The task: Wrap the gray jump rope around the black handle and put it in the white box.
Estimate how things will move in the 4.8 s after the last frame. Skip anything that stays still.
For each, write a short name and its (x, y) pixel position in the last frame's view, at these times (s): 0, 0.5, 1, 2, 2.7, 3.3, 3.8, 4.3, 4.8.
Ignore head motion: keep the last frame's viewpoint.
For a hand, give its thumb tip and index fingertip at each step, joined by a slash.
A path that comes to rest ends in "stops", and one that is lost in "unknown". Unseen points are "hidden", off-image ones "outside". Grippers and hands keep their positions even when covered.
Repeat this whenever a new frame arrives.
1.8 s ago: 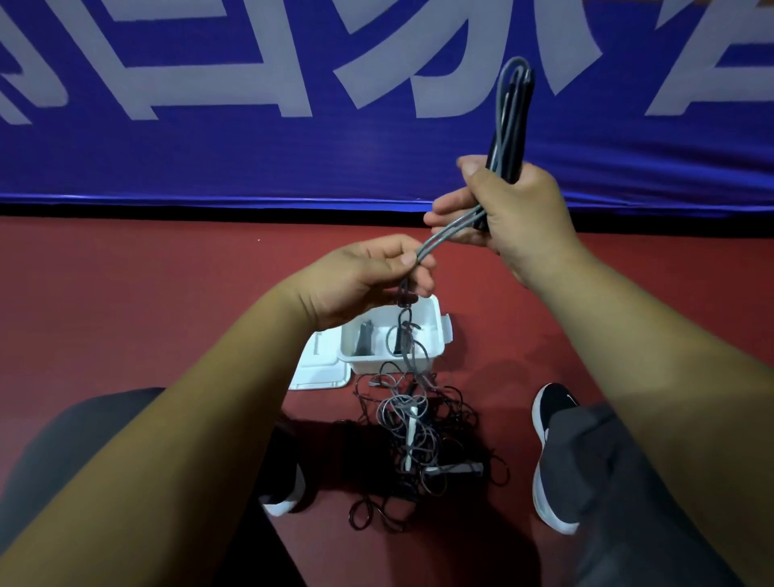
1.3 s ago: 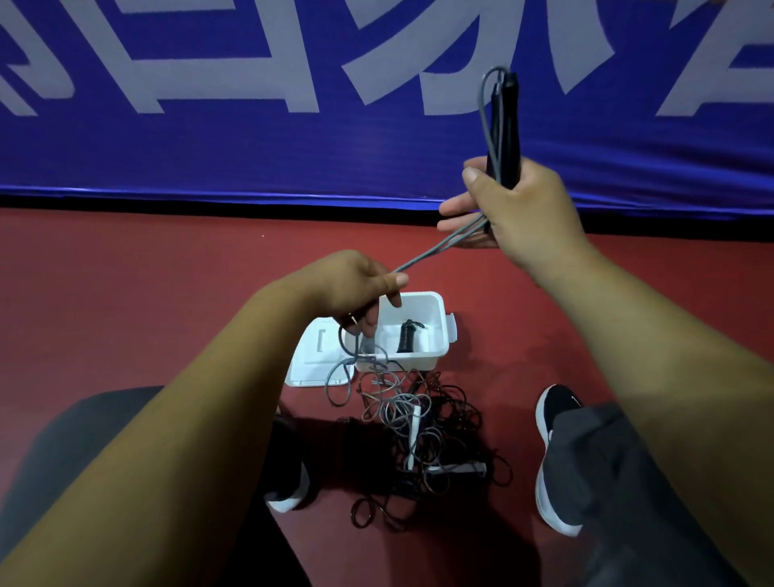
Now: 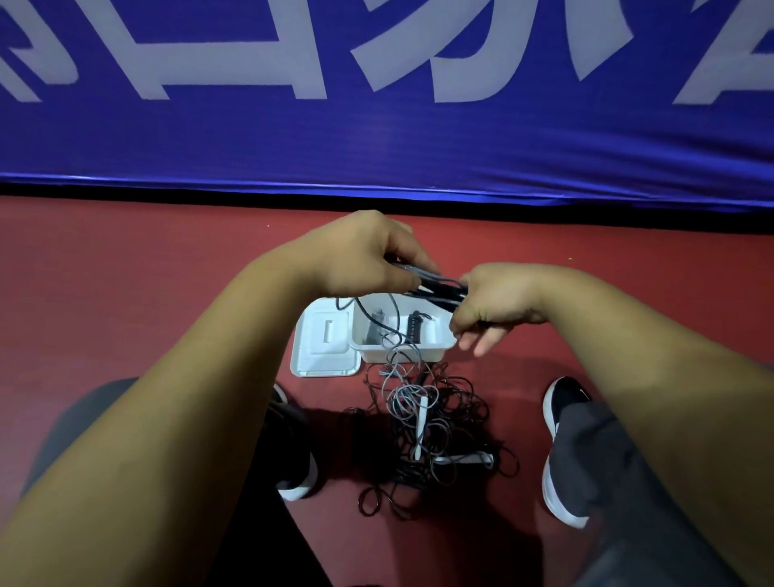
gray jump rope with black handles: (447, 294) (457, 230) (471, 211) (436, 243) (441, 247) (440, 245) (439, 244) (448, 233) (453, 244)
left hand: (415, 281)/(438, 275) (396, 254)/(405, 268) (425, 240)/(425, 257) (396, 225)/(404, 227) (426, 213)/(425, 206) (441, 257)/(416, 196) (428, 245)/(416, 213) (439, 238)/(390, 188) (438, 247)/(436, 270)
right hand: (458, 330)/(451, 320) (447, 265)/(445, 245) (450, 243)/(451, 226) (431, 276)/(428, 266) (441, 273)/(424, 261) (438, 286)/(433, 263) (425, 283)/(425, 273) (446, 276)/(435, 257) (446, 276)/(438, 271)

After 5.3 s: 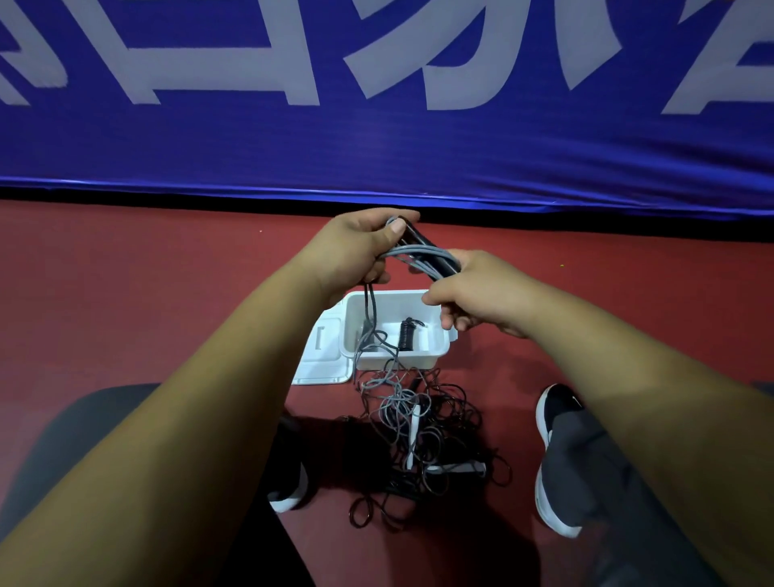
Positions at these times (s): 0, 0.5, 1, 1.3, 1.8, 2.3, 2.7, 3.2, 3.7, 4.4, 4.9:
gray jump rope with black handles: (433, 259) (434, 247) (450, 232) (457, 237) (446, 229) (420, 287) (419, 316) (438, 308) (441, 262) (476, 229) (465, 231)
left hand: (398, 226)/(417, 220) (401, 213)/(400, 220) (412, 246)/(404, 274) (419, 265)/(422, 288) (406, 302)/(411, 311) (395, 272)/(405, 268) (417, 279)/(424, 266) (421, 292)/(435, 286) (401, 286)/(392, 306) (429, 255)/(435, 276) (415, 314)/(414, 310)
right hand: (426, 298)/(415, 280) (413, 275)/(422, 262) (431, 272)/(438, 252) (446, 215)/(444, 245) (430, 238)/(439, 246) (428, 326)/(423, 330) (431, 368)/(418, 342) (438, 341)/(439, 336) (431, 293)/(422, 281) (474, 233)/(476, 244) (458, 250)/(465, 247)

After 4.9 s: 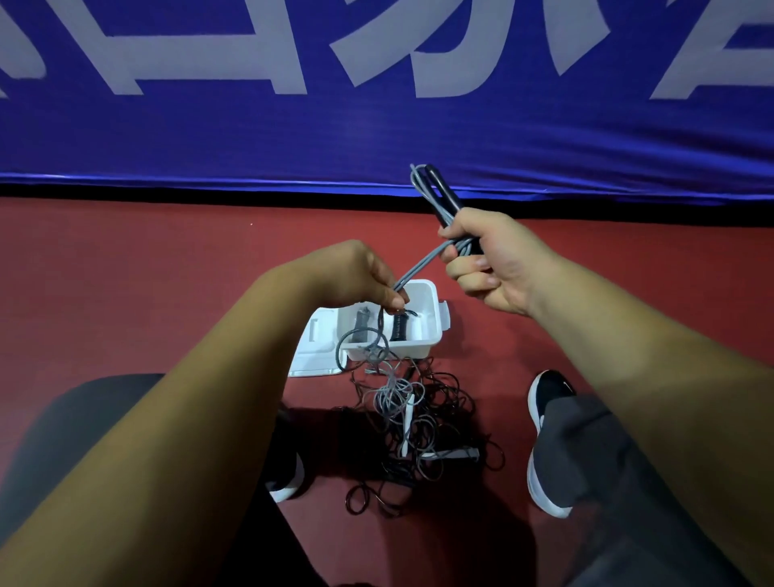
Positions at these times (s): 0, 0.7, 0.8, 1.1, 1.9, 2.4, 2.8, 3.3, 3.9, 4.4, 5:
gray jump rope with black handles: (452, 218) (417, 263) (412, 284) (416, 316) (431, 291) (453, 246) (461, 225) (460, 217) (463, 204) (440, 216) (437, 225)
left hand: (404, 302)/(404, 299) (388, 257)/(396, 252) (394, 257)/(404, 250) (409, 267)/(430, 257) (389, 270)/(396, 275) (404, 298)/(406, 279) (407, 275)/(407, 276) (418, 260)/(411, 267) (421, 251)/(428, 272) (416, 216)/(414, 230) (388, 208)/(392, 195)
right hand: (445, 237)/(452, 234) (422, 304)/(424, 304) (429, 323)/(401, 316) (434, 348)/(430, 333) (443, 318)/(432, 324) (452, 273)/(443, 267) (452, 195)/(435, 238) (456, 212)/(457, 227) (452, 210)/(455, 218) (439, 243)/(445, 229) (430, 247)/(443, 243)

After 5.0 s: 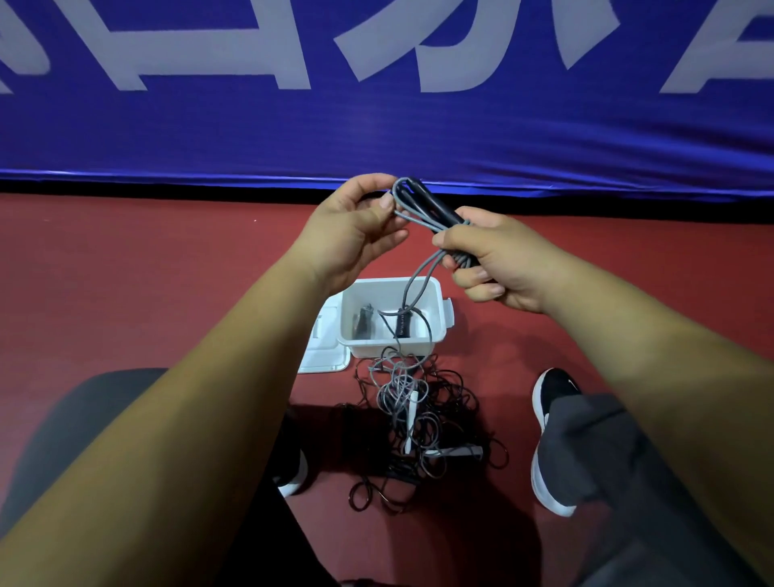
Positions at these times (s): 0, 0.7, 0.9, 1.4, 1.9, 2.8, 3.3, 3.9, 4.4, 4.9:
gray jump rope with black handles: (443, 221) (454, 221) (444, 240) (437, 314) (458, 271) (466, 206) (461, 213) (437, 290) (453, 299) (449, 258)
left hand: (393, 204)/(397, 191) (431, 306)/(440, 301) (424, 286)/(423, 286) (424, 275)/(431, 263) (422, 297)/(427, 284) (429, 211)/(450, 224) (425, 273)/(419, 279) (413, 252)/(420, 240) (421, 267)/(434, 249) (413, 292)/(397, 279)
right hand: (435, 243)/(449, 239) (446, 239)/(457, 242) (438, 262)/(451, 267) (455, 340)/(448, 331) (465, 291)/(466, 284) (468, 189)/(452, 220) (454, 210)/(460, 219) (442, 297)/(450, 325) (441, 303)/(448, 318) (438, 268)/(447, 273)

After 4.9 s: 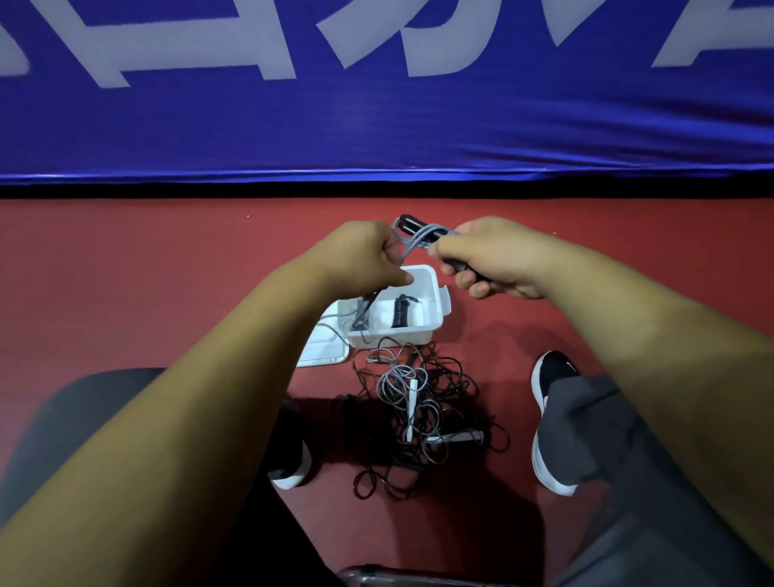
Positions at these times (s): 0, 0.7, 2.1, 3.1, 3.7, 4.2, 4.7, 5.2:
gray jump rope with black handles: (439, 243) (467, 212) (442, 284) (455, 227) (455, 217) (460, 201) (447, 216) (437, 275)
left hand: (404, 279)/(388, 267) (428, 255)/(440, 258) (392, 277)/(418, 269) (415, 220)/(432, 237) (425, 252)/(424, 274) (428, 250)/(442, 253) (408, 247)/(422, 257) (399, 258)/(421, 248)
right hand: (429, 254)/(438, 258) (456, 187)/(457, 220) (444, 290)/(455, 298) (446, 197)/(444, 230) (444, 200)/(452, 218) (445, 181)/(450, 196) (429, 202)/(428, 228) (427, 274)/(429, 294)

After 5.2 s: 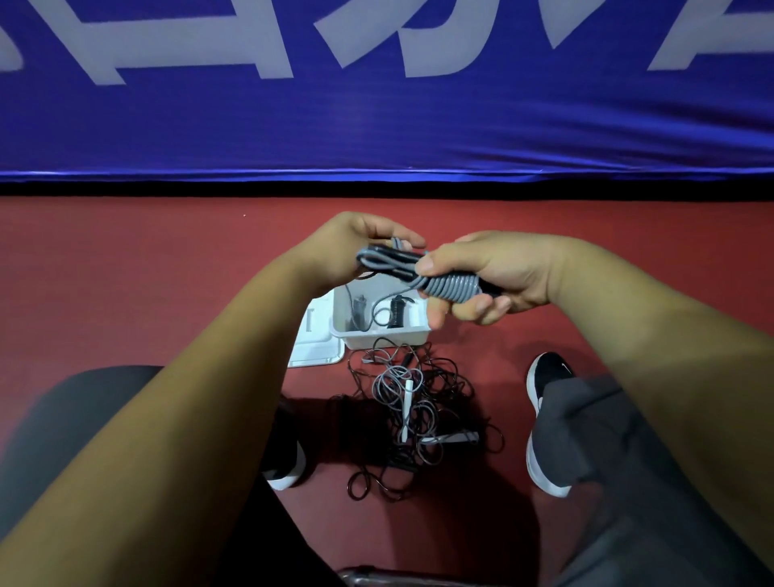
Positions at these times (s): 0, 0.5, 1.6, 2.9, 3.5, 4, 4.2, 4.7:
gray jump rope with black handles: (432, 276) (436, 302) (455, 219) (440, 260) (441, 259) (444, 240) (448, 229) (466, 214)
left hand: (393, 258)/(416, 249) (418, 248)/(427, 238) (408, 202)/(411, 235) (388, 235)/(415, 222) (402, 227)/(420, 222) (400, 238)/(399, 246) (407, 221)/(410, 227) (415, 219)/(419, 238)
right hand: (421, 274)/(423, 294) (421, 311)/(433, 313) (454, 166)/(439, 220) (421, 241)/(418, 287) (421, 233)/(424, 259) (435, 208)/(426, 237) (440, 197)/(430, 232) (449, 180)/(447, 208)

